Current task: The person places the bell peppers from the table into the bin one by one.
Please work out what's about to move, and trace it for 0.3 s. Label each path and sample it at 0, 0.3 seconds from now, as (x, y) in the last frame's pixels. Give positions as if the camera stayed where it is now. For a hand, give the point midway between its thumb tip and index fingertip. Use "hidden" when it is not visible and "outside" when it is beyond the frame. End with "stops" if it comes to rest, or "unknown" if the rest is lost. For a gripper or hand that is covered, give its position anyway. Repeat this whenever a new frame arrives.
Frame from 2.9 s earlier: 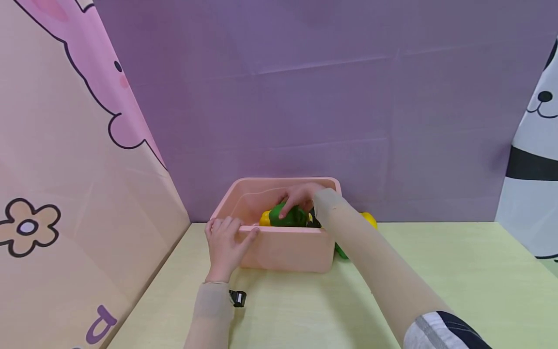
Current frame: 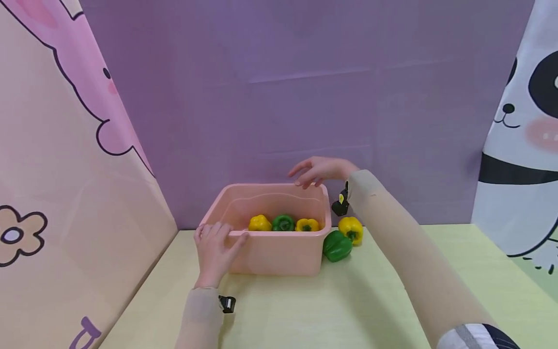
right hand: (285, 181) (303, 171)

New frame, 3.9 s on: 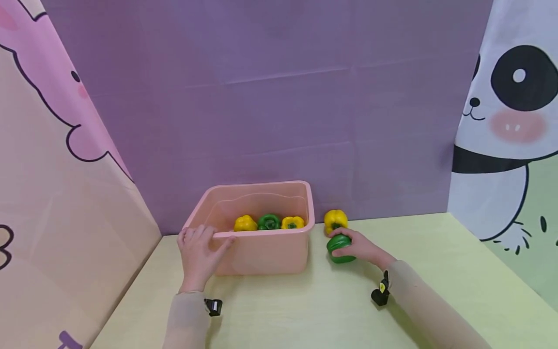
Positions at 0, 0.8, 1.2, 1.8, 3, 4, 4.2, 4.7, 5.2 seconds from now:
green bell pepper: (341, 248) (346, 248) (347, 248) (346, 248) (346, 245) (350, 239) stops
right hand: (321, 242) (327, 239) (330, 238) (330, 243) (331, 240) (336, 233) stops

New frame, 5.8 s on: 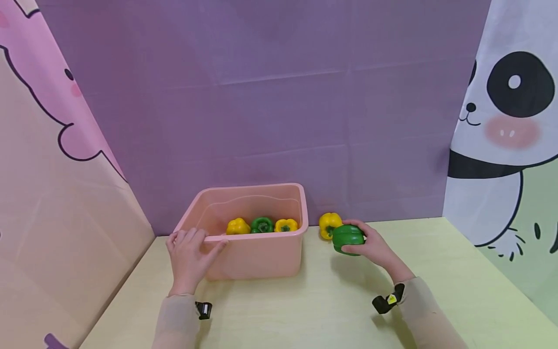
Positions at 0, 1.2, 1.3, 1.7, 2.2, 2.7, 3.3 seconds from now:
green bell pepper: (348, 239) (346, 234) (345, 234) (346, 230) (344, 221) (339, 210) (332, 199)
right hand: (333, 233) (332, 228) (332, 227) (332, 223) (329, 213) (325, 204) (318, 193)

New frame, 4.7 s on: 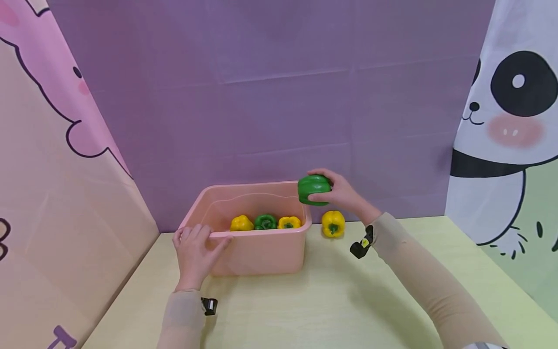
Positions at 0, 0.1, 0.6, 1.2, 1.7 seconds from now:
green bell pepper: (314, 190) (312, 190) (302, 193) (290, 198) (284, 202)
right hand: (301, 184) (298, 185) (288, 189) (277, 194) (270, 197)

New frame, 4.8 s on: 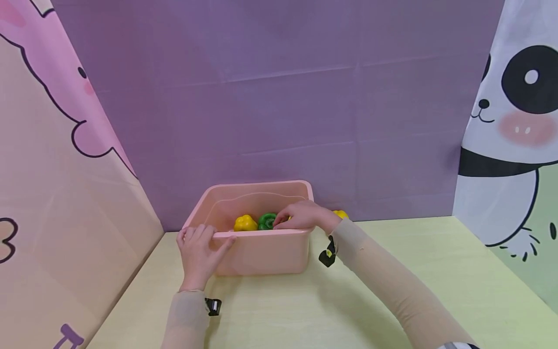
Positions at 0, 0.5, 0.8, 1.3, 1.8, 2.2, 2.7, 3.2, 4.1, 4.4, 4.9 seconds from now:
yellow bell pepper: (340, 216) (340, 216) (340, 216) (340, 216) (340, 216) (340, 216) (336, 226) stops
right hand: (269, 226) (268, 219) (275, 215) (289, 207) (315, 198) (324, 196) (326, 205) (329, 209) (324, 216) (323, 217) (321, 219)

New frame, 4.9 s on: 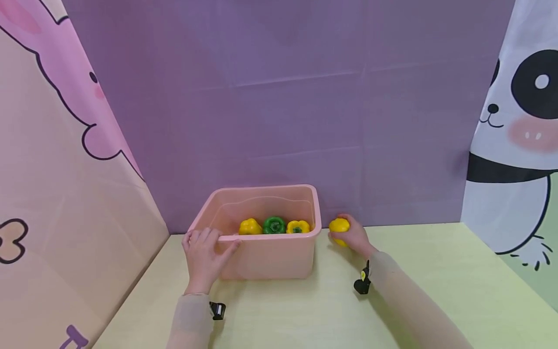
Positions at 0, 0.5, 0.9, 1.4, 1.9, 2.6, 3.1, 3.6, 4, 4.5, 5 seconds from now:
yellow bell pepper: (339, 231) (341, 231) (343, 228) (343, 225) (342, 224) (344, 220) (342, 219) (342, 218) (342, 219) (342, 217) (340, 210)
right hand: (326, 224) (327, 223) (330, 220) (329, 218) (328, 216) (329, 213) (328, 211) (327, 210) (327, 210) (328, 209) (326, 203)

